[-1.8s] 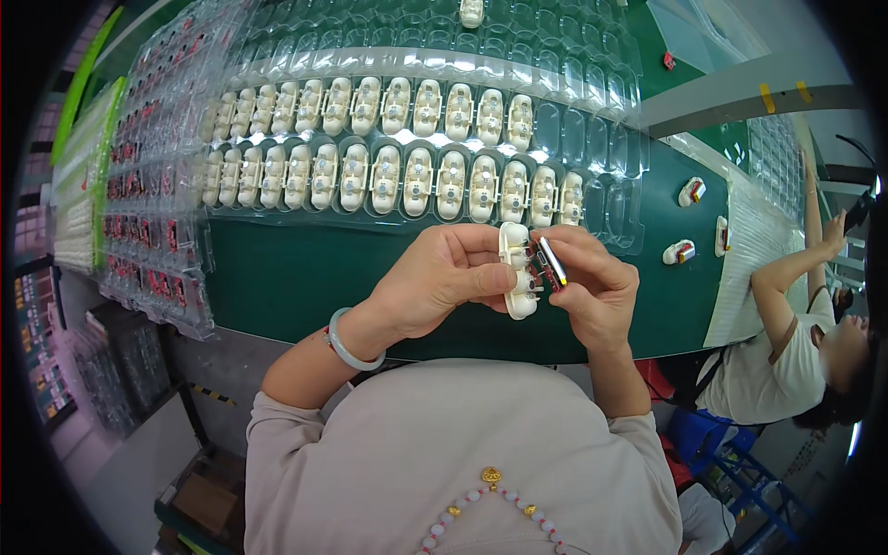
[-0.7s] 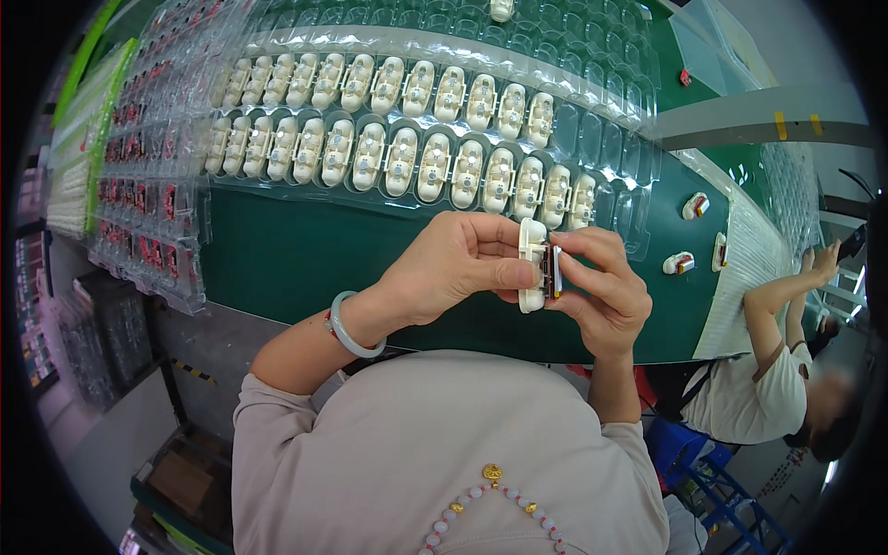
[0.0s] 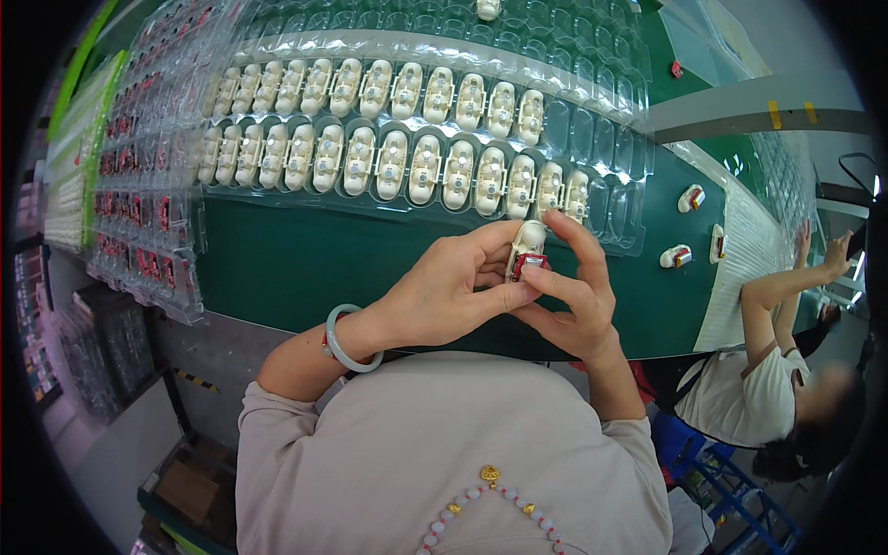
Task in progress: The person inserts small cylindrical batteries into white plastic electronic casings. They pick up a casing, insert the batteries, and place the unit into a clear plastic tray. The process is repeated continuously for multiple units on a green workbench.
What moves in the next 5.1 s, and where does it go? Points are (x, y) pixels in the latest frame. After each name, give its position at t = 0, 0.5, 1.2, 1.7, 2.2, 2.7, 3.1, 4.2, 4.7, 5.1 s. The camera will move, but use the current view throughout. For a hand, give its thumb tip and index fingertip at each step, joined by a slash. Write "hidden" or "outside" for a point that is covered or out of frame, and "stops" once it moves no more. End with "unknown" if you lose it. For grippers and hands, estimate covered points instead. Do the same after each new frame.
white plastic casing: (527, 250) (648, 210) (729, 199) stops
red circuit board with battery: (530, 265) (659, 214) (733, 198) stops
white plastic casing: (531, 115) (531, 115) hidden hidden (534, 117) (490, 156) (469, 165) (477, 150) (461, 171) (508, 215)
red circuit board with battery: hidden hidden hidden hidden hidden hidden hidden (143, 31) (579, 229) (557, 225)
left hand: (523, 293)/(541, 234) (540, 321)/(548, 246) (537, 119)/(531, 110) (549, 126)/(550, 123) (474, 162)/(469, 147) (443, 153)/(483, 160) (462, 140)/(499, 151) (483, 123)/(519, 129) (432, 156)/(498, 151) (492, 207)/(528, 202)
right hand: (505, 300)/(524, 268) (633, 234)/(670, 218) (718, 193)/(733, 185) (716, 207)/(720, 193) (550, 133)/(552, 128) (505, 176)/(518, 166) (508, 160)/(505, 124) (123, 25)/(132, 50) (581, 246)/(585, 217) (565, 232)/(580, 203)

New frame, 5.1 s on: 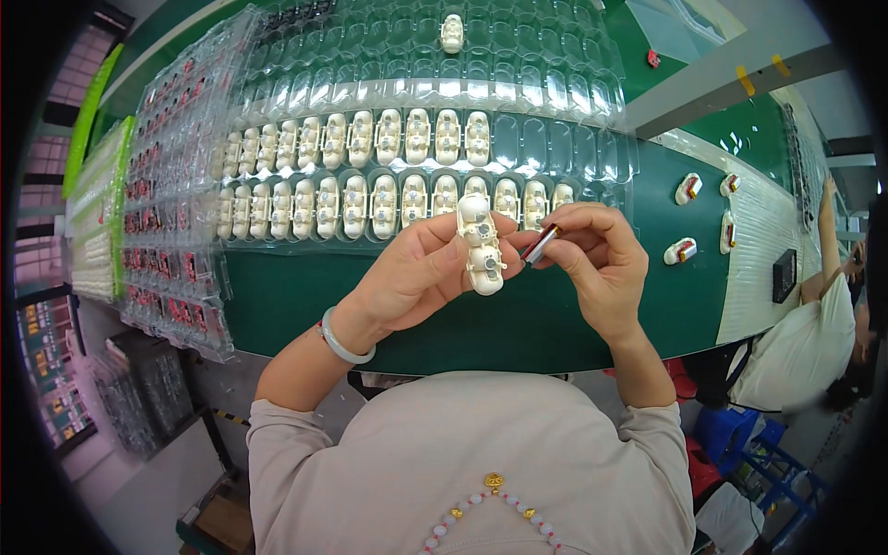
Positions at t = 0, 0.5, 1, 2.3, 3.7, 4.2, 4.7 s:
white plastic casing: (480, 244) (510, 291) (502, 276) (477, 244) (499, 253) (496, 255) (492, 239)
red circuit board with battery: (540, 244) (536, 231) (526, 238) (539, 242) (533, 248) (525, 252) (505, 251)
left hand: (463, 239)/(507, 227) (508, 324)/(525, 265) (499, 311)/(515, 253) (449, 231)/(503, 227) (487, 239)/(510, 249) (490, 245)/(504, 256) (496, 275)/(503, 234)
right hand: (548, 250)/(560, 220) (562, 221)/(528, 204) (553, 222)/(504, 215) (527, 278)/(533, 207) (519, 288)/(524, 233) (510, 294)/(516, 240) (505, 281)/(504, 255)

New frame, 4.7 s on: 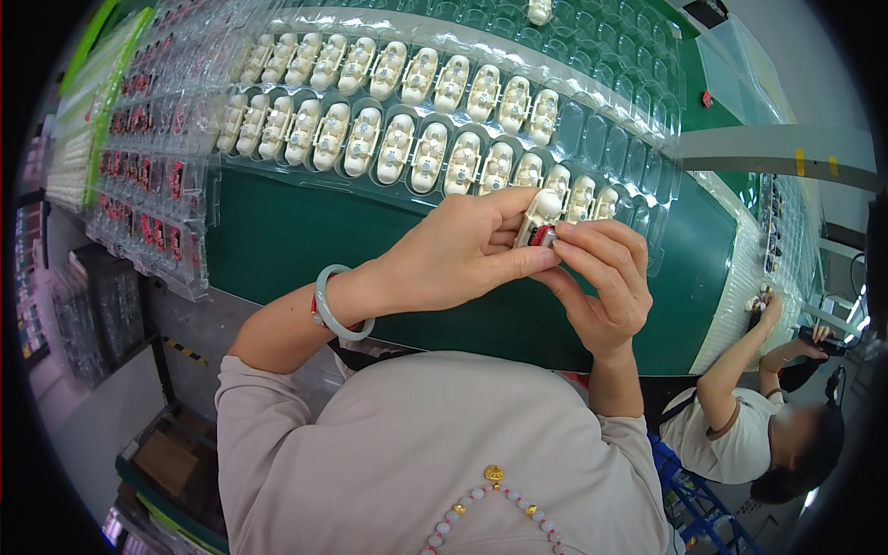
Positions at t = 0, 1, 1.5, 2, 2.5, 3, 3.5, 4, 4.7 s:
white plastic casing: (538, 222) (709, 255) stops
red circuit board with battery: (542, 237) (715, 260) stops
white plastic casing: (605, 204) (605, 204) (518, 228) (412, 258) (364, 231) (468, 229) (538, 246) (529, 260) (536, 259)
red circuit board with battery: hidden hidden hidden hidden (164, 108) (408, 215) (575, 300) (579, 274) (566, 262)
left hand: (538, 261)/(549, 220) (600, 211)/(607, 199) (625, 198)/(629, 192) (393, 237)/(402, 233) (333, 224)/(355, 195) (456, 225)/(475, 203) (532, 253)/(540, 234) (533, 256)/(537, 234) (539, 248)/(535, 234)
right hand: (540, 268)/(559, 244) (699, 257)/(720, 262) (757, 225)/(774, 202) (194, 162)/(176, 150) (174, 116)/(173, 114) (563, 309)/(568, 294) (577, 325)/(585, 287) (564, 303)/(597, 248) (551, 295)/(573, 240)

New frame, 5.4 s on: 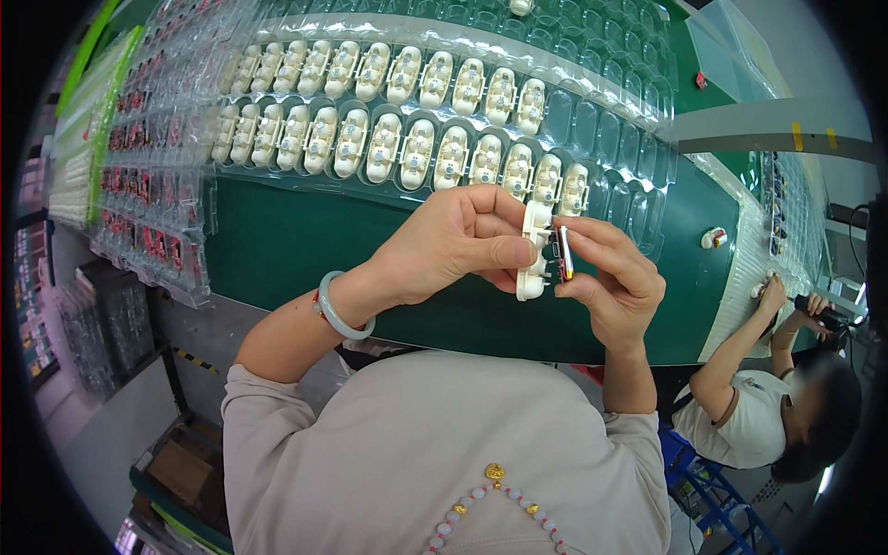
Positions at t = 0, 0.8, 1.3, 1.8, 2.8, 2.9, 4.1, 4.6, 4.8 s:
white plastic casing: (533, 250) (532, 241) (529, 230) (684, 282) hidden hidden (701, 288) stops
red circuit board with battery: (563, 254) (551, 250) (530, 246) (690, 285) hidden hidden (706, 290) stops
white plastic casing: (573, 190) (573, 190) (573, 190) (573, 190) (461, 245) (419, 256) (438, 222) (532, 240) (534, 254)
red circuit board with battery: hidden hidden hidden hidden hidden hidden (559, 286) (569, 297) (573, 271)
left hand: (525, 247)/(532, 227) (536, 249)/(540, 220) (528, 270)/(530, 212) (524, 240)/(533, 217) (445, 228)/(446, 212) (396, 251)/(394, 238) (414, 197)/(450, 172) (540, 230)/(552, 192) (539, 237)/(559, 225)
right hand: (546, 292)/(566, 235) (541, 282)/(561, 236) (513, 275)/(540, 250) (672, 286)/(699, 279) (324, 82)/(265, 56) (203, 172)/(175, 165) (567, 305)/(560, 278) (573, 311)/(572, 270) (567, 299)/(574, 240)

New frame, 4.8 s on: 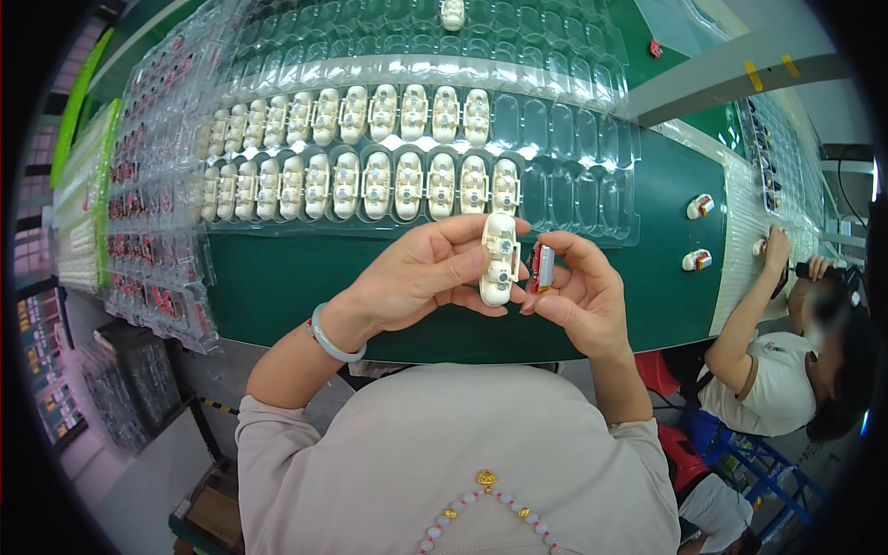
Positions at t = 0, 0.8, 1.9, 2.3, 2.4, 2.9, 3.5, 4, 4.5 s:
white plastic casing: (498, 259) (493, 251) (497, 254) (494, 237) (496, 241) (509, 265) (506, 275) (516, 275) (507, 274)
red circuit board with battery: (541, 269) (525, 260) (519, 254) (493, 253) (499, 258) (513, 285) (514, 291) (530, 290) (524, 287)
left hand: (492, 242)/(520, 226) (483, 244)/(507, 222) (491, 245)/(507, 237) (505, 283)/(508, 223) (504, 285)/(508, 226) (513, 310)/(512, 245) (514, 327)/(523, 269) (505, 337)/(530, 253) (495, 297)/(518, 238)
right hand: (540, 297)/(538, 238) (507, 311)/(521, 227) (503, 302)/(515, 226) (492, 279)/(496, 241) (488, 282)/(515, 220) (499, 302)/(510, 227) (507, 301)/(509, 244) (530, 288)/(518, 230) (514, 316)/(535, 264)

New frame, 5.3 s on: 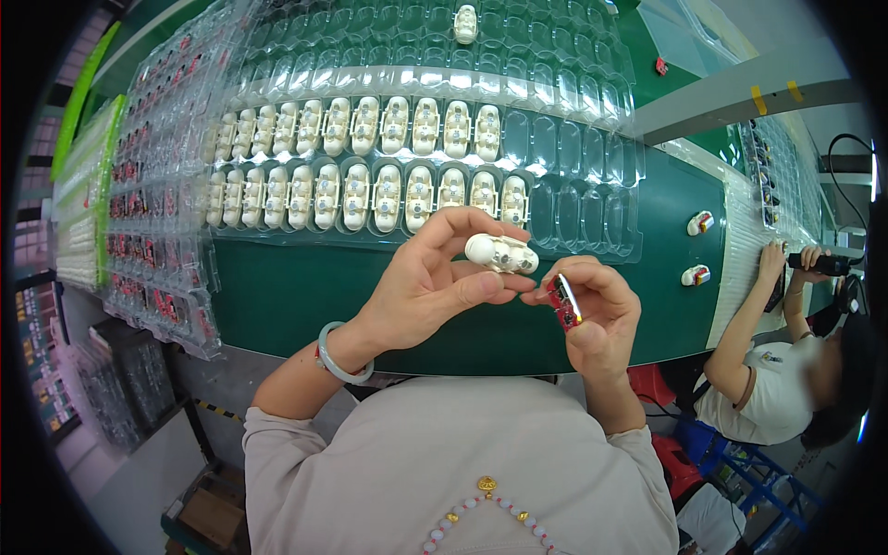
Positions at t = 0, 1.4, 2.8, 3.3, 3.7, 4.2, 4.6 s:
white plastic casing: (501, 254) (492, 262) (494, 258) (589, 277) (667, 232) hidden hidden
red circuit board with battery: (563, 301) (529, 261) (501, 270) (600, 287) (673, 234) hidden hidden
white plastic casing: (513, 201) (513, 201) (513, 201) (513, 201) (513, 201) (509, 219) (346, 301)
left hand: (495, 273)/(501, 228) (477, 243)/(508, 212) (500, 291)/(504, 222) (528, 344)/(523, 228) (491, 187)/(492, 182) (491, 203)/(478, 186) (338, 315)/(330, 271)
right hand: (559, 334)/(558, 269) (518, 292)/(533, 234) (491, 303)/(509, 257) (559, 299)/(616, 268) (654, 245)/(686, 220) (673, 206)/(685, 158) (201, 216)/(178, 196)

